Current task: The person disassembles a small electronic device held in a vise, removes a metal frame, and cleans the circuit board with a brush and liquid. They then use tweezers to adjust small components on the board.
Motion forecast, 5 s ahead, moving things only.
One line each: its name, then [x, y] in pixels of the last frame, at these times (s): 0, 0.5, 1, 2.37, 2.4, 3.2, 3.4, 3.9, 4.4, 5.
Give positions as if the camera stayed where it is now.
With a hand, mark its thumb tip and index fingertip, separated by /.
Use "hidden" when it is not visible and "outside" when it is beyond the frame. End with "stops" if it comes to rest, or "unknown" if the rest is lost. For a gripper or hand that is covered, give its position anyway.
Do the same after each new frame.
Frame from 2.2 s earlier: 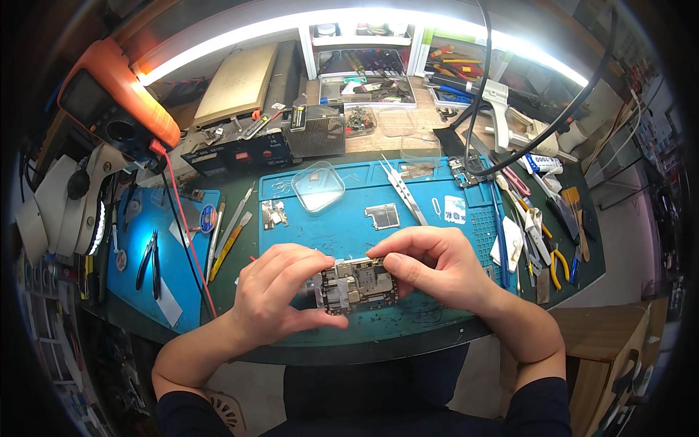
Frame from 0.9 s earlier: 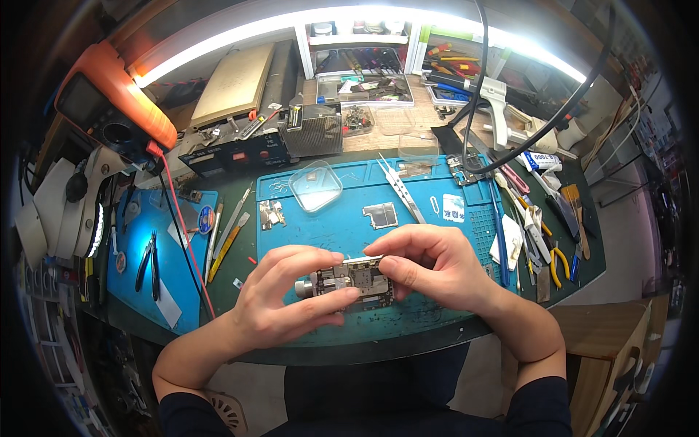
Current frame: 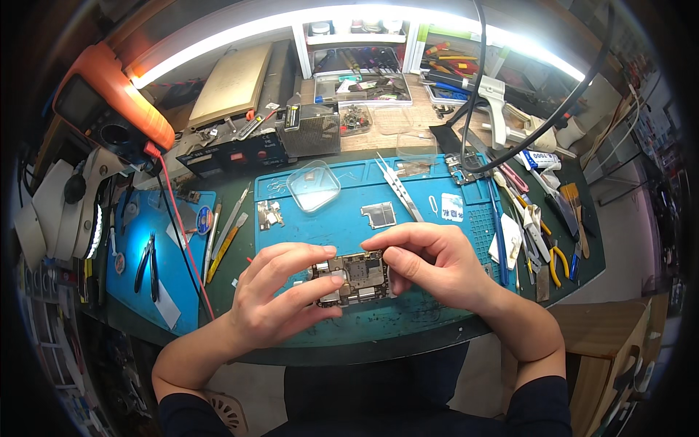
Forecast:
phone circuit board: [353, 279] [354, 278] [354, 279] [351, 275] [351, 275] [349, 269] [351, 258] stops
left hand: [334, 309]/[337, 281] [335, 308]/[338, 278] [335, 312]/[337, 277] [339, 308]/[326, 268] [339, 308]/[326, 268] [334, 302]/[326, 259] [327, 294]/[326, 254] [328, 291]/[315, 225] stops
right hand: [386, 258]/[363, 246] [386, 256]/[364, 250] [387, 256]/[366, 255] [384, 257]/[364, 247] [384, 257]/[364, 246] [382, 268]/[365, 254] [382, 263]/[373, 247] [382, 263]/[366, 225] [376, 280]/[364, 215] [378, 281]/[365, 219]

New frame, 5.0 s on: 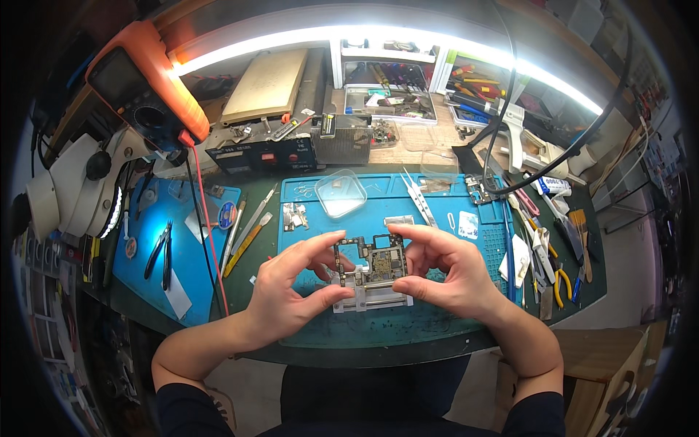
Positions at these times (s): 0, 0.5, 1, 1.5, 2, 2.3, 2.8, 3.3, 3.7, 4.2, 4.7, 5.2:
phone circuit board: [374, 261] [373, 263] [372, 264] [373, 264] [368, 273] [365, 287] [368, 293] [367, 293] [369, 289] [369, 279] [364, 280] [363, 276]
left hand: [350, 298]/[341, 229] [350, 300]/[341, 231] [350, 299]/[344, 236] [351, 301]/[344, 236] [351, 314]/[349, 249] [350, 322]/[349, 259] [337, 306]/[340, 297] [341, 309]/[339, 296] [338, 302]/[336, 288] [346, 301]/[346, 281] [343, 300]/[340, 287] [344, 301]/[343, 288]
right hand: [396, 289]/[389, 229] [397, 290]/[388, 231] [395, 293]/[387, 231] [394, 291]/[387, 231] [390, 295]/[381, 233] [391, 306]/[374, 247] [397, 285]/[373, 260] [393, 283]/[369, 268] [392, 281]/[372, 269] [388, 289]/[392, 275] stops

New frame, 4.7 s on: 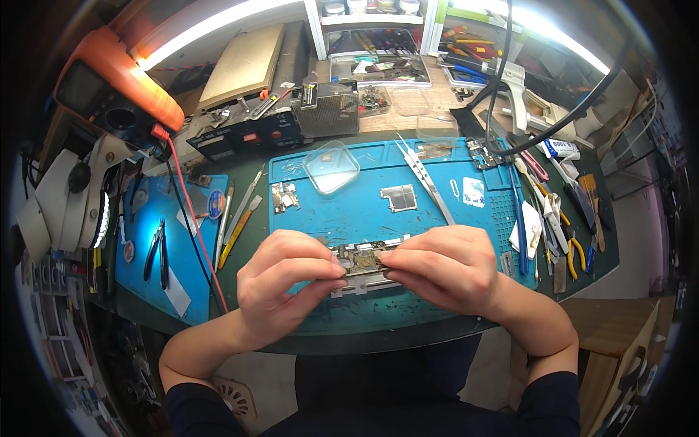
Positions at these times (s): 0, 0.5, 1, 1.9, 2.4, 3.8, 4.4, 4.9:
phone circuit board: [362, 260] [361, 256] [357, 260] [365, 261] [362, 255] [359, 269] [364, 267] [479, 276]
small silver metal vise: [358, 276] [358, 276] [358, 276] [358, 276] [358, 276] hidden hidden [382, 261]
left hand: [341, 284]/[335, 270] [342, 284]/[338, 272] [332, 293]/[340, 290] [336, 278]/[331, 268] [337, 281]/[342, 279] [338, 292]/[341, 296] [344, 294]/[335, 269] [357, 291]/[365, 236]
right hand: [390, 272]/[387, 255] [390, 273]/[388, 253] [392, 274]/[387, 238] unknown

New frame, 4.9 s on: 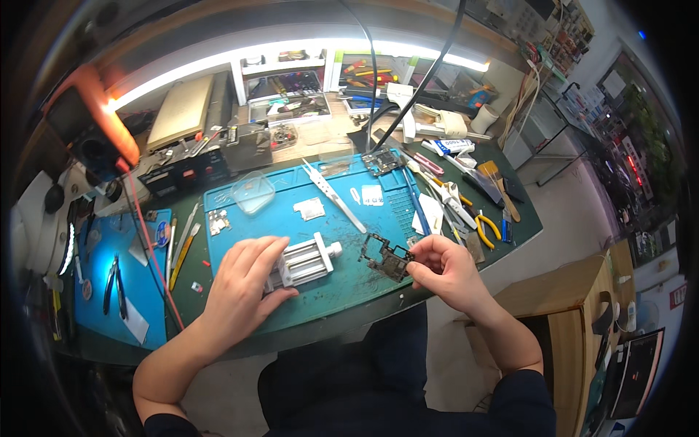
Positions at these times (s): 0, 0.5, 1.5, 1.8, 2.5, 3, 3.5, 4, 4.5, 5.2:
phone circuit board: [388, 258] [369, 268] stops
small silver metal vise: [303, 262] [219, 267] [207, 283] stops
blue toothbrush: [417, 204] [424, 214] [476, 207] [489, 238] [311, 395] [315, 397] [316, 395] [327, 392] [474, 286] [427, 285]
small translucent squeeze bottle: hidden hidden [48, 292] [54, 278] [214, 382] [236, 382] [234, 382] [120, 310] [125, 298] [125, 298]
left hand: [289, 294]/[284, 241] [228, 292]/[193, 236] [59, 285]/[44, 289] [57, 272]/[48, 276] [209, 381]/[208, 367] [222, 381]/[233, 369] [221, 381]/[230, 369] [134, 316]/[115, 294] [130, 324]/[97, 311] [361, 304]/[355, 247]
right hand: [407, 266]/[406, 257] [428, 219]/[433, 206] [489, 222]/[485, 210] [496, 259]/[492, 242] [337, 393]/[306, 380] [338, 394]/[308, 382] [339, 394]/[308, 383] [359, 391]/[323, 377] [477, 307]/[477, 286] [470, 303]/[447, 287]

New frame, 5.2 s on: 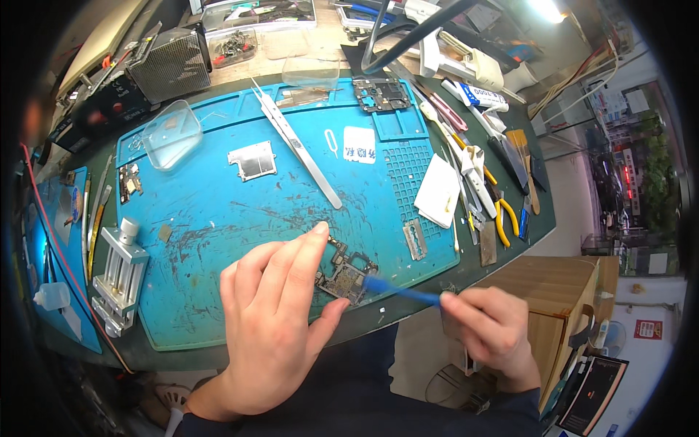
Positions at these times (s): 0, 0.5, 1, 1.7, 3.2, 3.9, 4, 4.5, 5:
blue toothbrush: [422, 296] [451, 276] [423, 305] [439, 295] [403, 280] [419, 296] [401, 316] [406, 298] [449, 282]
right hand: [468, 317]/[447, 299] [477, 318]/[461, 295] [477, 326]/[454, 302] [476, 329]/[452, 304] [449, 308]/[426, 282] [444, 333]/[434, 309] [441, 337]/[428, 313] [437, 334]/[427, 310] [470, 320]/[472, 297]

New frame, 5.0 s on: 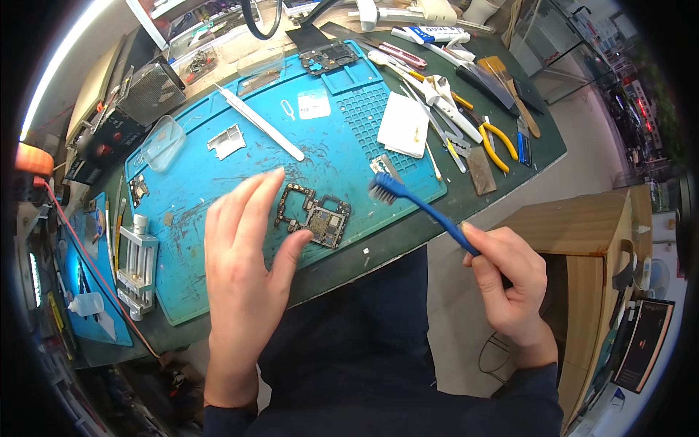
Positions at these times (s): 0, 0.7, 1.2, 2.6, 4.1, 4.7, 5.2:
phone circuit board: [313, 216] [254, 265] [255, 301] [285, 284] [296, 315] [293, 313] [248, 228]
blue toothbrush: [437, 215] [353, 262] [346, 312] [351, 310] [370, 323] [466, 151] [452, 124]
left hand: [301, 240]/[284, 174] [237, 241]/[254, 229] [243, 275]/[264, 264] [258, 274]/[282, 243] [280, 312]/[292, 272] [285, 296]/[294, 270] [254, 236]/[242, 194]
right hand: [474, 256]/[463, 224] [392, 294]/[382, 273] [395, 312]/[376, 303] [412, 319]/[375, 316] [436, 317]/[409, 312] [476, 198]/[473, 167] [258, 125]/[242, 96]

